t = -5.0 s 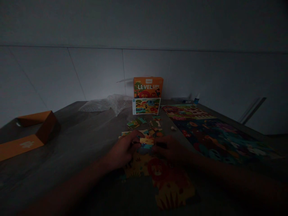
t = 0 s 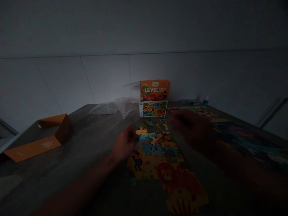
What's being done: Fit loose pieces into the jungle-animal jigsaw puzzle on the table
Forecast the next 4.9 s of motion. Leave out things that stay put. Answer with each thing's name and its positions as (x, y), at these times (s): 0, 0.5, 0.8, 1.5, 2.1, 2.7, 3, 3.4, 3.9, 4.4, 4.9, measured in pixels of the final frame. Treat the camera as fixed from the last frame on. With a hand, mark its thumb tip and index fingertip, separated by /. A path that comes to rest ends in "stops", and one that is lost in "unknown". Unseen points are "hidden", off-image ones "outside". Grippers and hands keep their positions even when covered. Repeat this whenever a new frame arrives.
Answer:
yellow and blue puzzle piece: (142, 133) (156, 149) (155, 148) (155, 146) (155, 148) (155, 148) (154, 146) (153, 145) (123, 166) (119, 167) (118, 169)
left hand: (136, 136)/(139, 133) (149, 150)/(153, 149) (149, 150)/(152, 148) (147, 153)/(152, 143) (127, 128)/(129, 128) (141, 147)/(138, 139) (141, 147)/(139, 138) (145, 144)/(147, 138) (124, 161)/(126, 162) (122, 165)/(121, 162) (125, 175)/(131, 165)
right hand: (169, 126)/(168, 120) (164, 147)/(156, 145) (163, 151)/(157, 145) (163, 151)/(161, 148) (165, 149)/(160, 148) (164, 151)/(158, 145) (164, 150)/(155, 138) (163, 150)/(154, 138) (162, 156)/(152, 146) (162, 155)/(153, 149) (162, 156)/(153, 151)

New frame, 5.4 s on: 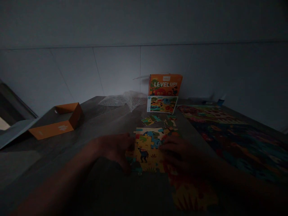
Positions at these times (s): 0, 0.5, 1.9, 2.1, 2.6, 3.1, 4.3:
yellow and blue puzzle piece: (129, 155) (129, 142) hidden hidden hidden hidden hidden
left hand: (128, 172)/(140, 153) (130, 152)/(135, 150) (145, 157)/(149, 134) (147, 152)/(148, 138) (152, 150)/(153, 136) (153, 139)/(162, 140) (142, 139)/(145, 132)
right hand: (166, 155)/(158, 152) (166, 159)/(161, 157) (170, 151)/(166, 137) (169, 153)/(164, 139) (167, 153)/(162, 142) (171, 142)/(164, 134) (174, 136)/(171, 135)

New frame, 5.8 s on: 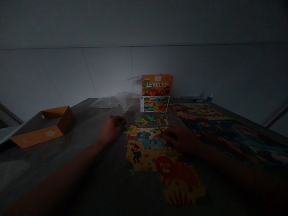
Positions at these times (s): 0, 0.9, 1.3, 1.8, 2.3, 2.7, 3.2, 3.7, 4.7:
yellow puzzle piece with green plant: (132, 130) (133, 131) (131, 131) (131, 131) (131, 131) (131, 131) (133, 131) (128, 129) (154, 172)
left hand: (117, 126)/(124, 122) (132, 128)/(129, 126) (124, 126)/(125, 125) (123, 125)/(123, 121) (133, 125)/(134, 121) (122, 127)/(123, 128) (131, 132)/(131, 126) (126, 127)/(127, 121) (151, 161)/(154, 162)
right hand: (165, 136)/(164, 135) (165, 136)/(163, 136) (165, 136)/(163, 136) (168, 134)/(166, 135) (176, 136)/(169, 131) (169, 136)/(169, 133) (167, 134)/(164, 132) (165, 142)/(157, 137) (157, 158)/(165, 167)

